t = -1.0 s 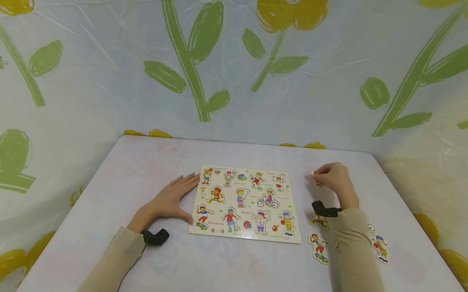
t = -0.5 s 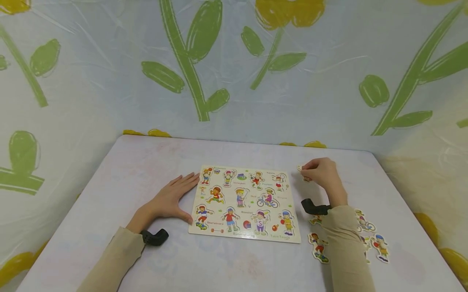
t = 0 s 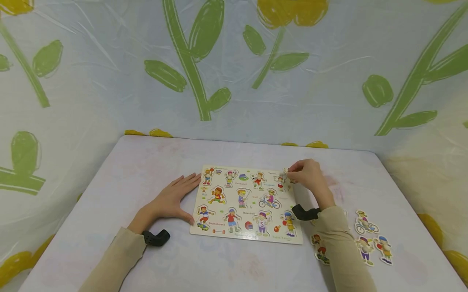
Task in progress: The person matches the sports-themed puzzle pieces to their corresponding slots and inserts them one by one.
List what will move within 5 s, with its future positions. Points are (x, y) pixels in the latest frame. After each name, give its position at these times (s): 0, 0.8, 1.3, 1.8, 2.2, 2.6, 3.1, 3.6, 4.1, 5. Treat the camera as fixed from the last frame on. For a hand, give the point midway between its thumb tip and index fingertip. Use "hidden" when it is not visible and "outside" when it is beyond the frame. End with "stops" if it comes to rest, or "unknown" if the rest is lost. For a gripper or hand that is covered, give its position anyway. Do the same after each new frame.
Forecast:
right hand: (296, 174) (287, 182) (287, 183) (286, 182) (286, 182) (285, 183) (286, 181) (298, 176) (316, 190) (332, 221)

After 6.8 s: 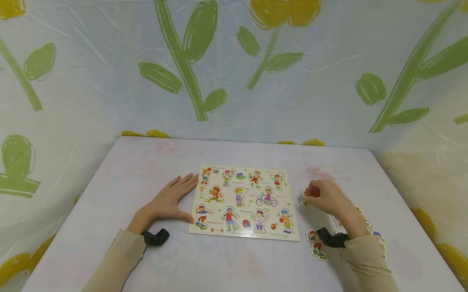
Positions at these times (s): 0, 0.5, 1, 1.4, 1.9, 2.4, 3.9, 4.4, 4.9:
running child puzzle piece: (307, 197) (298, 191) (280, 182) (270, 179) (256, 178) (238, 179) (214, 195) stops
right hand: (314, 199) (306, 191) (290, 184) (279, 181) (264, 178) (247, 179) (221, 195) stops

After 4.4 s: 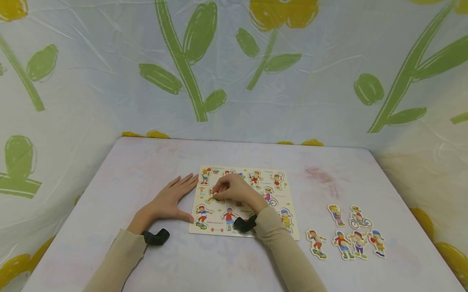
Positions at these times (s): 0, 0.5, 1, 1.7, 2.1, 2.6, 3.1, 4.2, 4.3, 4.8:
right hand: (222, 195) (222, 195) (221, 195) (237, 195) (260, 192) (296, 186) (325, 191) (343, 215) (343, 215) (339, 212)

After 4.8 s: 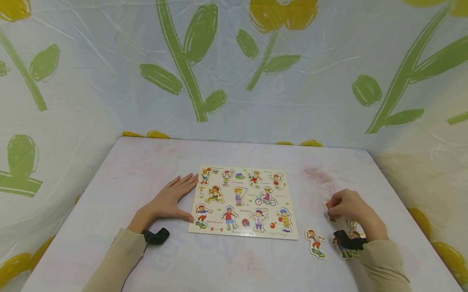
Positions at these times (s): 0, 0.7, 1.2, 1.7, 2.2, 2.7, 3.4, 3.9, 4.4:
golfer child puzzle piece: (331, 211) (311, 204) (298, 199) (289, 197) (280, 194) (267, 193) (252, 195) (241, 196) (240, 196)
right hand: (338, 212) (317, 203) (304, 199) (296, 196) (286, 194) (274, 194) (260, 195) (250, 197) (246, 197)

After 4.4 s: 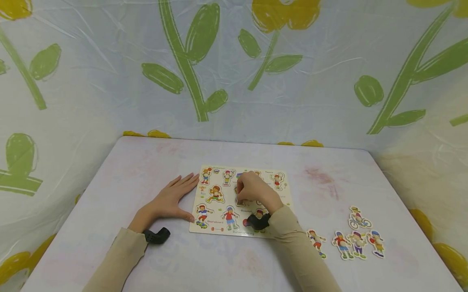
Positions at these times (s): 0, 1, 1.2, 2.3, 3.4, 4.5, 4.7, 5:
right hand: (247, 197) (247, 198) (247, 197) (257, 193) (319, 195) (363, 217) stops

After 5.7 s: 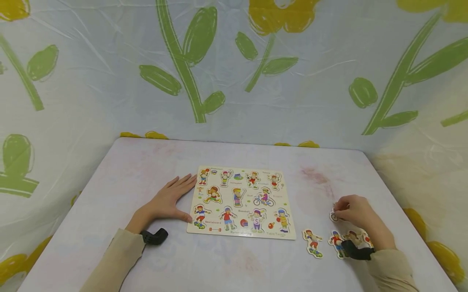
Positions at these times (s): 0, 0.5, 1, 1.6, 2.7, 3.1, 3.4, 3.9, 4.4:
cyclist puzzle piece: (340, 212) (323, 203) (310, 199) (297, 192) (265, 197) stops
right hand: (343, 213) (328, 205) (316, 200) (301, 192) (274, 196) (269, 197) (268, 198) (268, 197) (278, 196)

